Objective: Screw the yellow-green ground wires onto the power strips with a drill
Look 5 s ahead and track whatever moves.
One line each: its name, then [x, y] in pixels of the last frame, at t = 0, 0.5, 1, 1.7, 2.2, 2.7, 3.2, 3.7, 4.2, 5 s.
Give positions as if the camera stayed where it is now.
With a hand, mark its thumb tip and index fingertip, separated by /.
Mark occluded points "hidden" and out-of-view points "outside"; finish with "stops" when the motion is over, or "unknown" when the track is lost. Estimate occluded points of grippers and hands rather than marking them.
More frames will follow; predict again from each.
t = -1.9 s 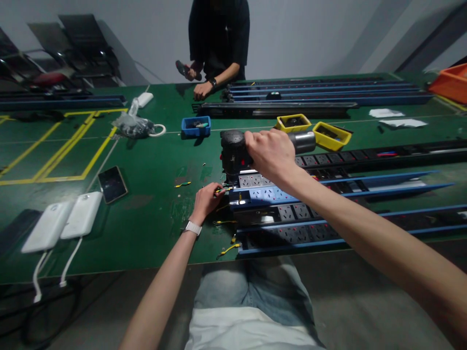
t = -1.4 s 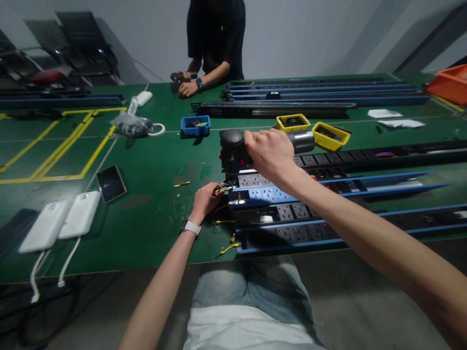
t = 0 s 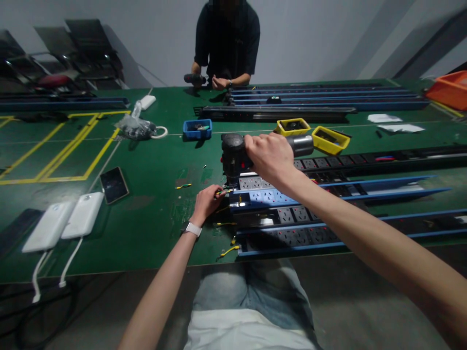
black cordless drill: [249, 151] [249, 147] [249, 150] [248, 150] [248, 147] [248, 149] [249, 149] [248, 150] [249, 150] [257, 132]
right hand: [255, 150]/[251, 145] [255, 149]/[251, 145] [255, 148]/[251, 145] [254, 149]/[250, 146] [253, 150]/[250, 144] [254, 148]/[250, 145] [255, 150]/[251, 146] [255, 150]/[250, 145] [254, 148]/[249, 145] [260, 146]/[256, 122]

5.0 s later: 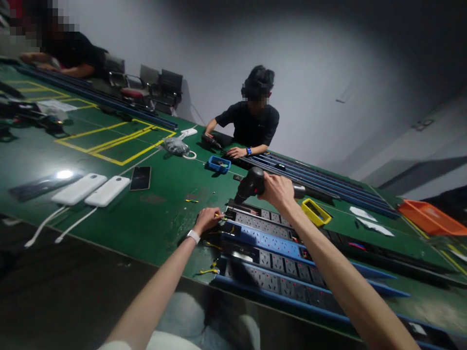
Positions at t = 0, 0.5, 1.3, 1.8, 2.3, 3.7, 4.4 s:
black cordless drill: [261, 185] [297, 210] [286, 225] stops
left hand: [223, 215]/[219, 217] [223, 215]/[219, 217] [224, 216]/[219, 219] [224, 216]/[220, 218] [223, 216]/[220, 219] [223, 216]/[220, 218] [201, 204]/[201, 201]
right hand: [260, 194]/[263, 179] [286, 211]/[290, 218] [282, 232]/[285, 235] [280, 234]/[282, 232] [279, 234]/[282, 233] [278, 226]/[281, 233] [278, 225]/[281, 234]

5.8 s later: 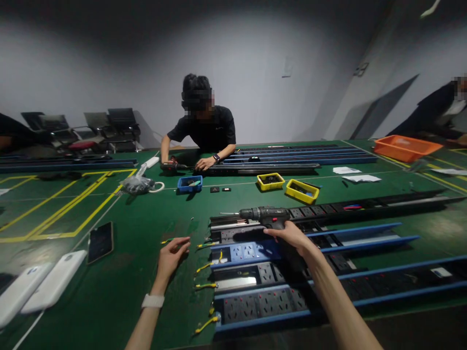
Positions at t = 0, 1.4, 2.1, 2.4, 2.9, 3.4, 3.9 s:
black cordless drill: [272, 220] [282, 269] [274, 258] [278, 249] [280, 236] [281, 227] [269, 208]
yellow-green ground wire: [167, 240] [167, 240] [167, 240] [167, 240] [168, 241] [192, 221] [204, 218]
left hand: [190, 245]/[189, 240] [204, 259]/[205, 256] [203, 251]/[205, 247] [214, 250]/[217, 238] [172, 242]/[173, 237] [196, 221]/[197, 218] [203, 214]/[203, 213]
right hand: [264, 231]/[273, 235] [271, 285]/[278, 282] [264, 276]/[272, 282] [264, 264]/[274, 272] [269, 249]/[280, 259] [269, 239]/[280, 245] [260, 217]/[269, 221]

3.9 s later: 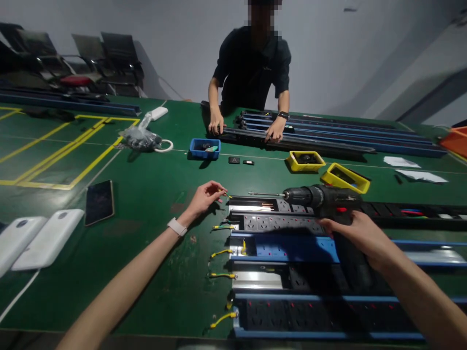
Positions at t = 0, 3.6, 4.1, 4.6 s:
yellow-green ground wire: [225, 196] [224, 208] stops
left hand: [225, 193]/[223, 190] [224, 208]/[227, 209] stops

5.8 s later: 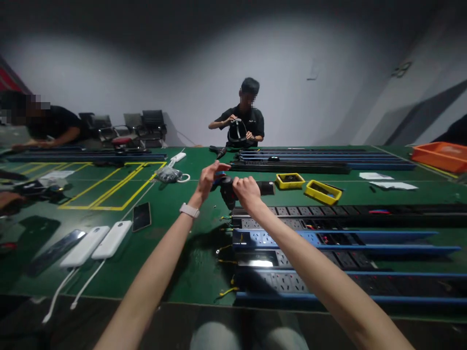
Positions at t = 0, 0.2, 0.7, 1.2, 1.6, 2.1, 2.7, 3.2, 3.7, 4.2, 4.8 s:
black cordless drill: [236, 190] [241, 188] [242, 186] [246, 185] [242, 185] [240, 184] [241, 187] [246, 188] [246, 187] [249, 187] [244, 187]
left hand: [220, 164]/[230, 171] [243, 173]/[245, 179] [228, 168]/[238, 176] [234, 168]/[242, 176] [229, 170]/[237, 176] [227, 169]/[236, 176] [222, 185]/[229, 187] [221, 216]/[220, 219] stops
right hand: [241, 186]/[239, 184] [245, 186]/[243, 184] [246, 183]/[245, 184] [250, 183]/[248, 184] [245, 183]/[245, 183] [245, 182]/[243, 183] [247, 183]/[245, 183] [250, 182]/[249, 184] [253, 184]/[251, 182] [255, 188]/[253, 183] [250, 184]/[248, 183]

